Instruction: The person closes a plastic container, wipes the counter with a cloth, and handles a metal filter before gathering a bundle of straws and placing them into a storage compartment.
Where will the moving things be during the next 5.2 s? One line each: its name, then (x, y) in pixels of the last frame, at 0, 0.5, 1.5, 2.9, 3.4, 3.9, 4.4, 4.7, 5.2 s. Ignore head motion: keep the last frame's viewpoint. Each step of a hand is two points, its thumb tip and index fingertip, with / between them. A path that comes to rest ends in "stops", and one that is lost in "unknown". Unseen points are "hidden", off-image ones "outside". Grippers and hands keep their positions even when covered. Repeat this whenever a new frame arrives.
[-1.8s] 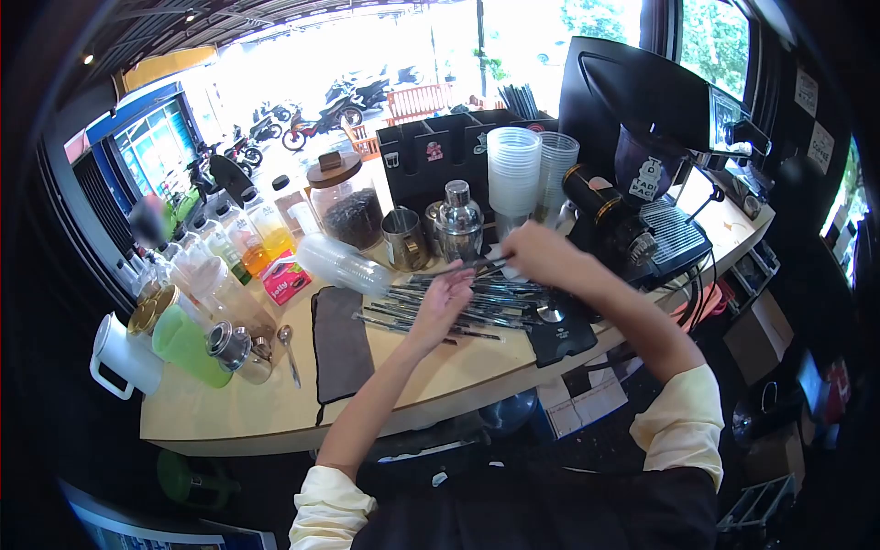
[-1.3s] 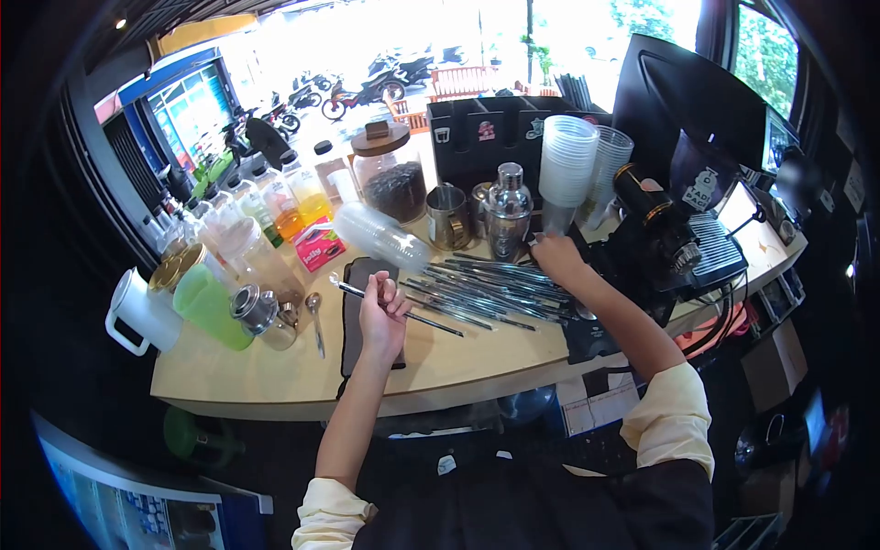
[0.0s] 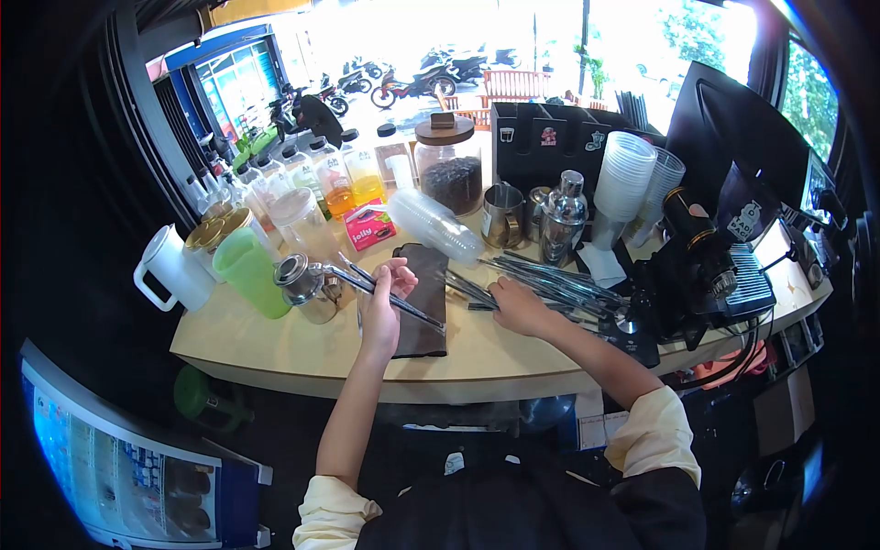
bundle of wrapped black straws: (529, 289) (522, 295) (517, 210) (450, 263) (436, 265) (399, 257) (388, 263) (435, 249) (433, 240)
left hand: (383, 263)/(401, 257) (382, 266)/(399, 263) (433, 235)/(436, 237) (464, 244)/(459, 253) (448, 244)/(444, 252) (410, 224)/(406, 232) (402, 225)/(393, 227) (447, 216)/(441, 212) (407, 197)/(412, 198)
right hand: (498, 310)/(495, 288) (506, 304)/(499, 295) (477, 212)/(480, 210) (539, 304)/(532, 256) (536, 303)/(534, 285) (543, 263)/(531, 251) (506, 232)/(509, 220) (488, 247)/(498, 238) (506, 269)/(509, 258)

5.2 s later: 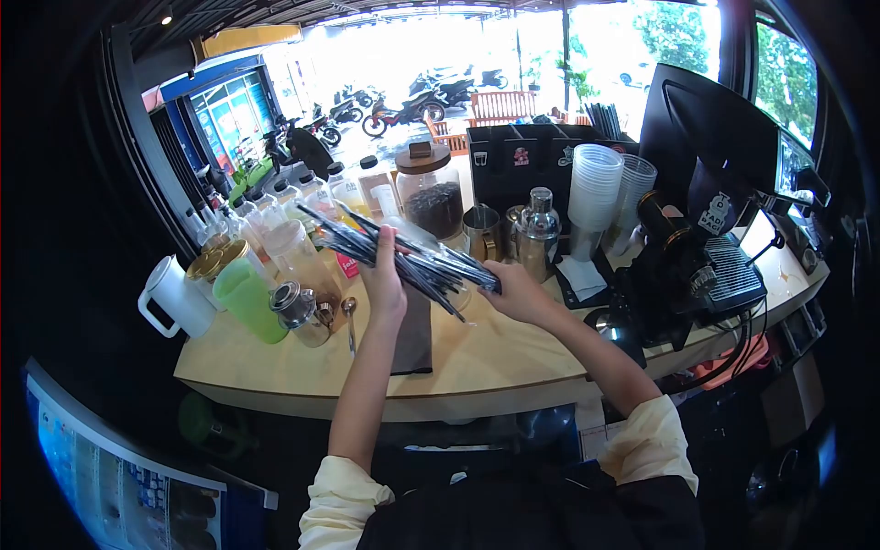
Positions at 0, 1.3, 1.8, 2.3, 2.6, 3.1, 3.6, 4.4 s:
bundle of wrapped black straws: (401, 261) (481, 276) (484, 267) (468, 255) (469, 268) (411, 248) (410, 260) (429, 262)
left hand: (381, 225)/(387, 226) (499, 294)/(487, 271) (498, 282)/(490, 265) (488, 264)/(483, 254) (491, 267)/(489, 255) (426, 233)/(420, 225) (416, 233)/(408, 234) (454, 253)/(450, 251)
right hand: (480, 286)/(483, 275) (480, 245)/(471, 239) (486, 241)/(474, 231) (489, 171)/(497, 120) (455, 183)/(450, 180) (476, 298)/(490, 270) (518, 263)/(500, 259) (462, 300)/(466, 261)

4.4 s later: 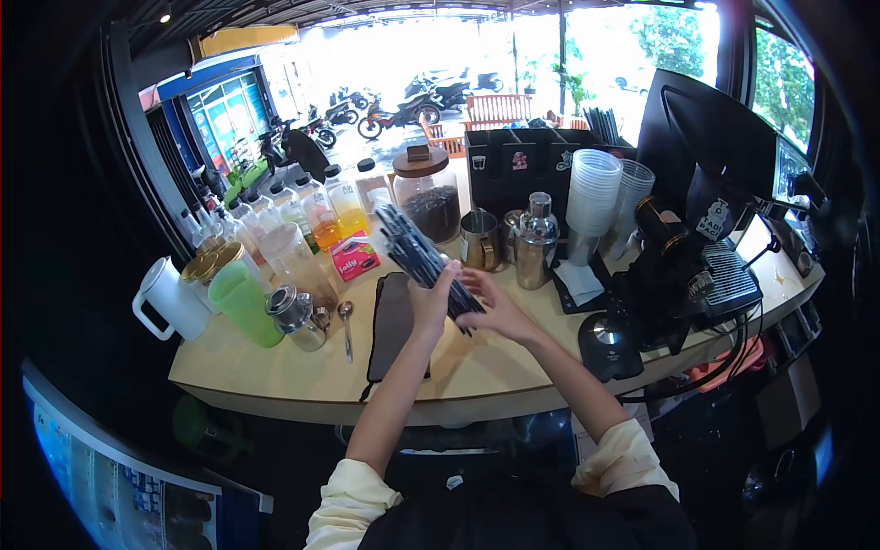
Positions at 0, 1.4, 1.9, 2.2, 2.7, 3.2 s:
bundle of wrapped black straws: (428, 267) (463, 306) (455, 290) (477, 291) (475, 289) (479, 306)
left hand: (454, 257)/(449, 256) (486, 301)/(474, 277) (480, 284)/(474, 273) (497, 298)/(488, 270) (501, 315)/(491, 311) (503, 325)/(495, 319)
right hand: (461, 305)/(464, 266) (458, 235)/(455, 193) (459, 271)/(466, 222) (454, 270)/(460, 257) (454, 257)/(455, 211) (455, 287)/(448, 248)

